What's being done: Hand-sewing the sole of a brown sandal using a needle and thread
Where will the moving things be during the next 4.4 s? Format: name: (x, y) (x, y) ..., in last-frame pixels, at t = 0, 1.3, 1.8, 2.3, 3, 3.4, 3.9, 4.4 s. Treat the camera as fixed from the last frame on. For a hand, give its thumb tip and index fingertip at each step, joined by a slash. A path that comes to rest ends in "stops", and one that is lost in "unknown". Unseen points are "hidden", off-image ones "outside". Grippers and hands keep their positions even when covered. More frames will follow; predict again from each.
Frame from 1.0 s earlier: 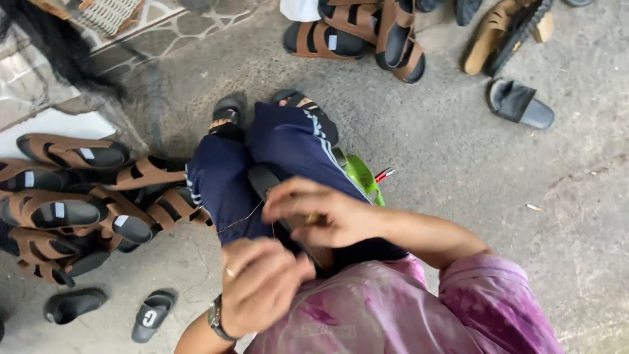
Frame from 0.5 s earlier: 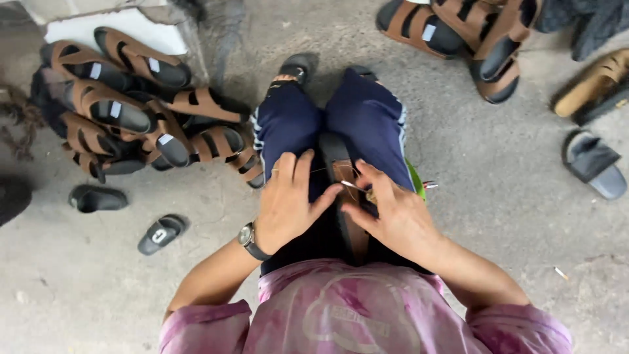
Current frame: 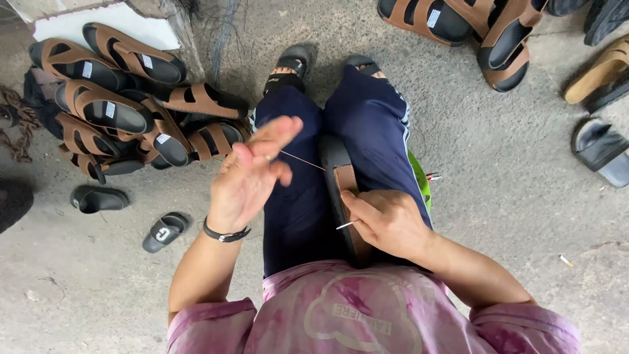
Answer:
red thread snips: (433, 177) (417, 180) (442, 142) (349, 164) (374, 165) (369, 169) (327, 165) (399, 104)
sewing awl needle with wooden handle: (349, 224) hidden hidden (370, 178) (402, 175) (395, 180) (330, 184) (432, 118)
brown thread: (303, 160) (382, 163) (350, 148) (279, 165) (322, 166) (259, 177) (264, 176) hidden
left hand: (238, 148)/(278, 155) (357, 162)/(354, 162) (333, 163)/(335, 162) (327, 173)/(333, 175) (316, 170)/(315, 164) (326, 167)/(318, 172) (323, 172)/(316, 176) (308, 173)/(295, 156)
right hand: (359, 205)/(342, 201) (415, 177)/(419, 188) (434, 148)/(439, 135) (352, 167)/(348, 157) (371, 170)/(366, 146) (367, 171)/(359, 148) (330, 170)/(325, 158) (390, 119)/(392, 90)

